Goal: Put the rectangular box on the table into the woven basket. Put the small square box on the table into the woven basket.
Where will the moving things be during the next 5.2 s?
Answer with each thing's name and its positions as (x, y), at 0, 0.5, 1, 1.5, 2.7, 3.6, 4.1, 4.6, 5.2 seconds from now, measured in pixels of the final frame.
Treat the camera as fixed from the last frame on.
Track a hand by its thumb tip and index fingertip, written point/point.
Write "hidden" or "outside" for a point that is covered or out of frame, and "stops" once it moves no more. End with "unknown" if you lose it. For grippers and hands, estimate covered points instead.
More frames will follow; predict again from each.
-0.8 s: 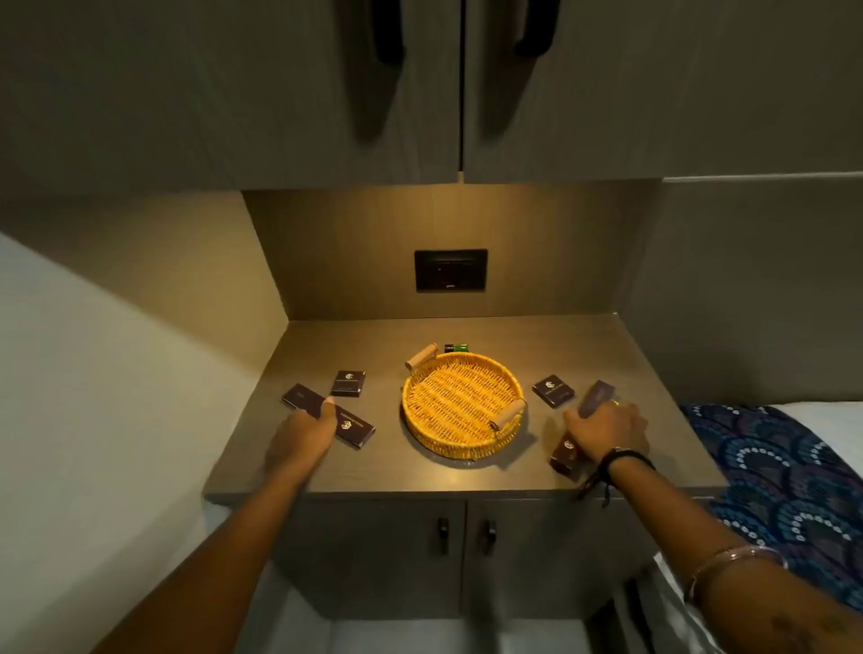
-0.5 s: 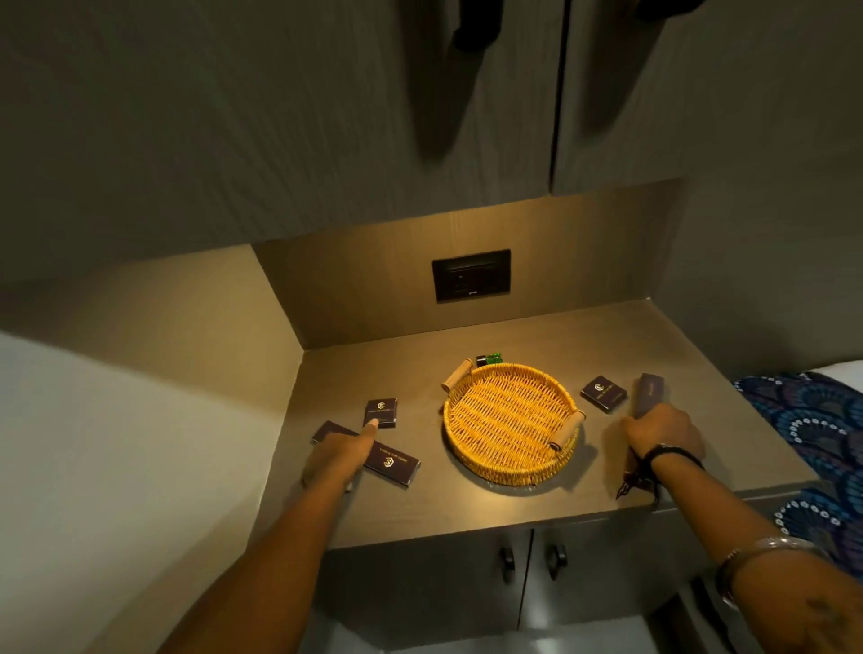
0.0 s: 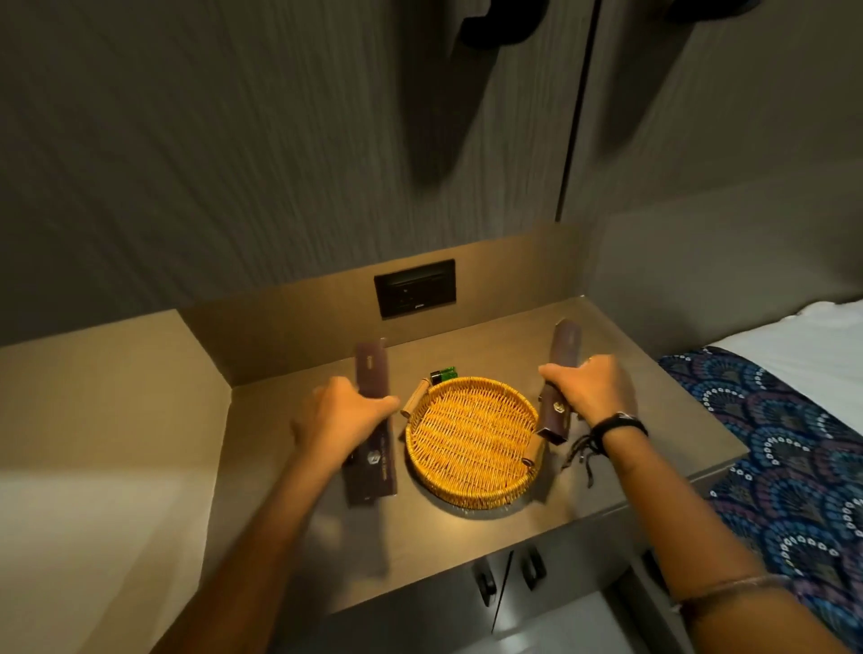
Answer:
long brown rectangular box: (374, 421) (451, 412) (449, 412) stops
long brown rectangular box: (560, 382) (505, 417) (506, 422) (503, 431) stops
small square brown box: (335, 450) (335, 450) (335, 450) (335, 450) (339, 434) (441, 443) (457, 440) (465, 439) (473, 442)
small square brown box: (560, 395) (560, 395) (560, 395) (557, 395) (570, 374) (480, 417) hidden hidden (480, 414)
left hand: (396, 400)/(365, 416) (465, 409)/(449, 394) (461, 406)/(447, 395) (345, 397)/(330, 399) (359, 434)/(326, 436) (461, 445)/(425, 435) (475, 439)/(443, 435) (390, 446)/(375, 446) (403, 432)/(393, 433)
right hand: (541, 370)/(561, 387) (493, 406)/(517, 418) (482, 409)/(529, 410) (567, 389)/(579, 385) (557, 356)/(582, 365) (481, 395)/(491, 392) (461, 436)/(462, 433) (468, 433)/(473, 428) (481, 416)/(484, 415)

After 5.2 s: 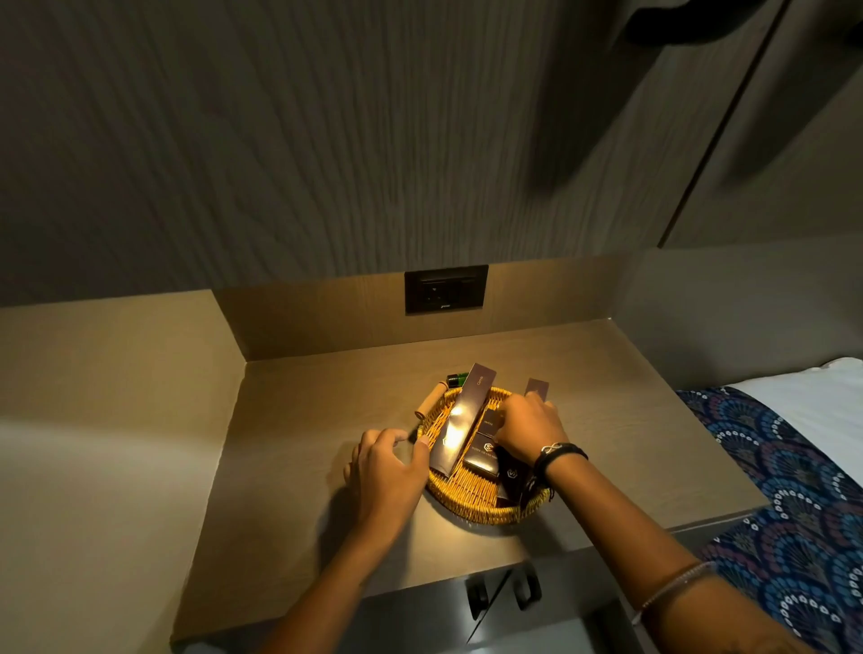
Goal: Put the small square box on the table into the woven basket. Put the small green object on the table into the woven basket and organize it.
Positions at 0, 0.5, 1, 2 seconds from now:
left hand: (419, 434)/(408, 433) (400, 434)/(387, 430) (407, 407)/(396, 407) (430, 376)/(417, 378)
right hand: (497, 428)/(499, 427) (468, 359)/(467, 354) (443, 365)/(447, 357) (508, 400)/(513, 398)

